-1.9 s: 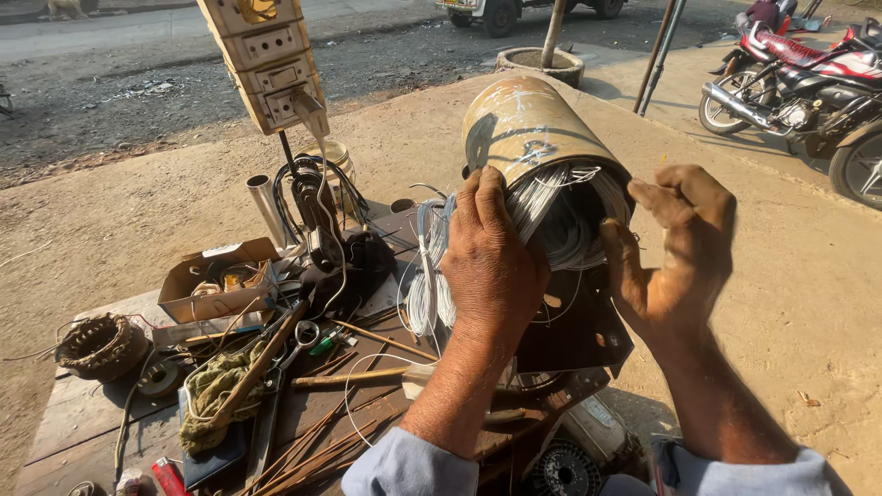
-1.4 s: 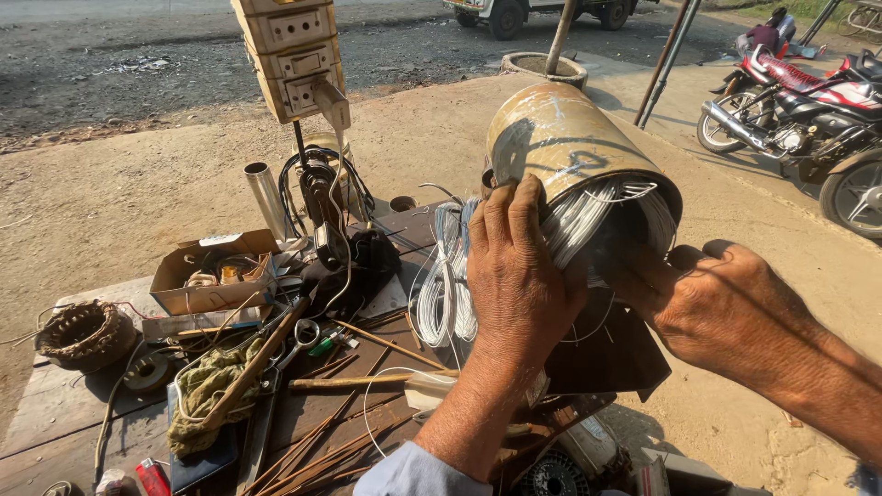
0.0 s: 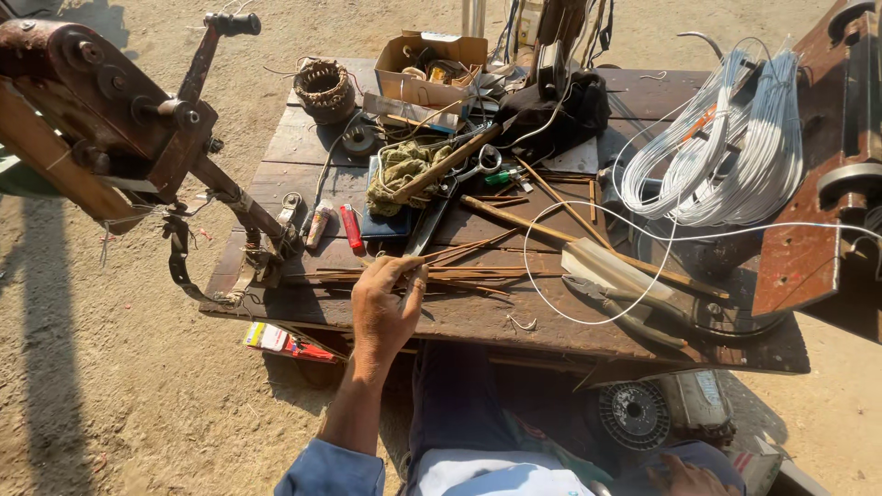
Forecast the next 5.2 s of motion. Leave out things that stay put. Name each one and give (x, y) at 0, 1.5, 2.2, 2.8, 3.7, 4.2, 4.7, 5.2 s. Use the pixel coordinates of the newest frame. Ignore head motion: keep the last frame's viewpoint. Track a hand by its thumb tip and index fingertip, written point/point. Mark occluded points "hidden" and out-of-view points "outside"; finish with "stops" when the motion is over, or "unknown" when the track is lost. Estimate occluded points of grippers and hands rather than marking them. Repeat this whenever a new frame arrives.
thin bamboo stick: (411, 273) (538, 152) outside outside outside outside outside outside
left hand: (423, 272)/(419, 261) (507, 161)/(517, 144) outside outside outside outside outside/(877, 289) outside
right hand: (636, 457)/(659, 432) (833, 404)/(840, 351) outside outside outside outside outside outside

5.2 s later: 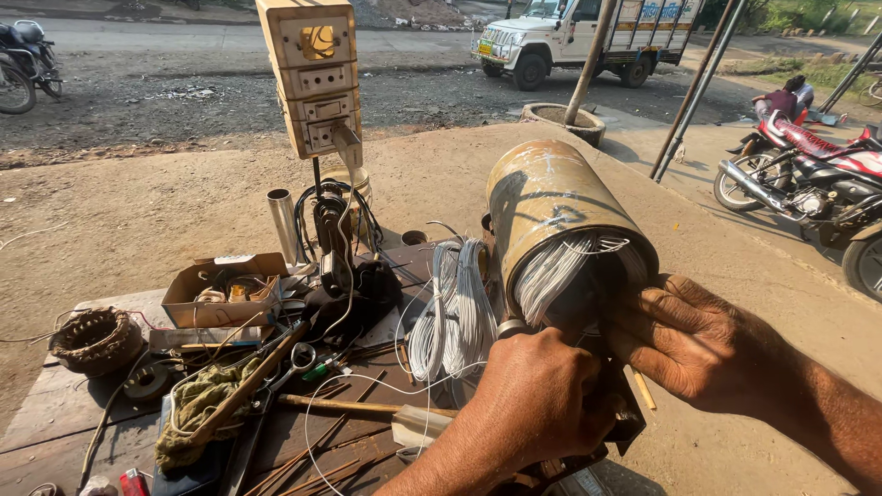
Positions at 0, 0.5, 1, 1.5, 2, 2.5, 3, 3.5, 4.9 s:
thin bamboo stick: (638, 379) (636, 365) (632, 283) (599, 398) (698, 401) (595, 359) (583, 352) (548, 342) hidden
left hand: (605, 405)/(581, 391) (614, 385)/(588, 383) (624, 383)/(591, 380) (611, 407)/(583, 375) (587, 379)/(572, 363) (543, 300)/(498, 214) (534, 315)/(481, 219) (502, 332)/(475, 224) (493, 322)/(475, 228)
right hand: (641, 361)/(618, 338) (651, 340)/(639, 329) (629, 301)/(617, 268) (615, 388)/(601, 374) (769, 428)/(812, 419) (587, 378)/(612, 385) (575, 367)/(597, 373) (529, 362)/(550, 366) (514, 323)/(520, 312)

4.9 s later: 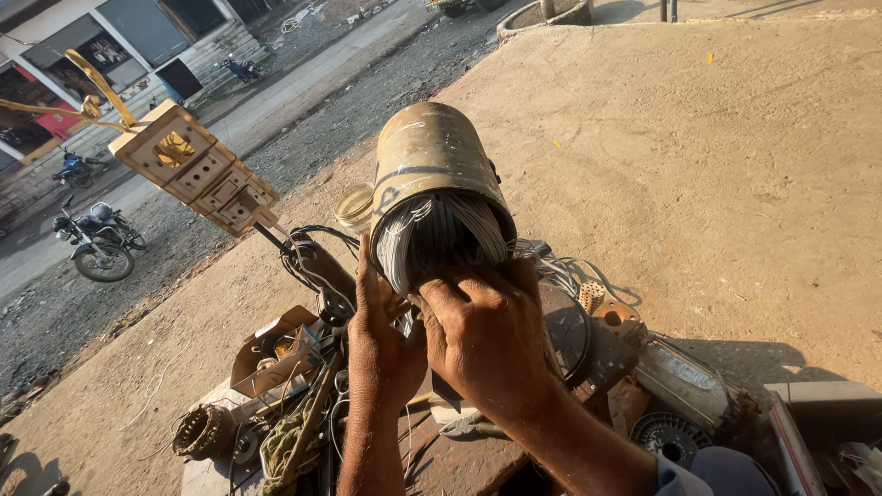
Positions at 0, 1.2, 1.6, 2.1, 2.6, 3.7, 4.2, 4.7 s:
left hand: (430, 301)/(362, 235) (435, 260)/(392, 192) (408, 248)/(384, 199) (407, 263)/(365, 208) (403, 259)/(361, 206) (393, 304)/(362, 243) (471, 320)/(444, 306) (458, 285)/(386, 231)
right hand: (421, 303)/(425, 289) (443, 317)/(465, 277) (460, 235)/(475, 157) (454, 235)/(464, 172) (449, 237)/(465, 173) (490, 315)/(466, 251) (479, 300)/(450, 256) (526, 285)/(505, 267)

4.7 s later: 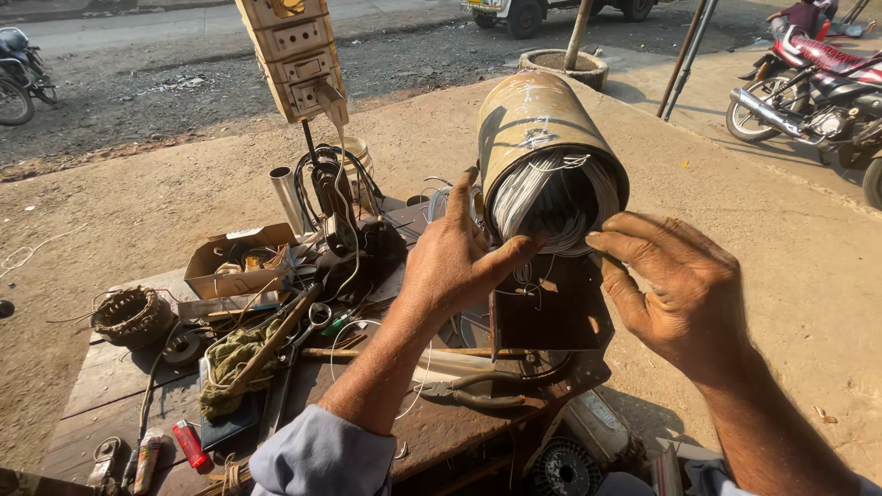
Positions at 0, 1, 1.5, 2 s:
left hand: (534, 247)/(462, 175) (523, 269)/(473, 183) (536, 251)/(473, 180) (519, 318)/(482, 268)
right hand: (605, 266)/(601, 242) (609, 328)/(609, 322) (577, 306)/(586, 282) (562, 300)/(561, 260)

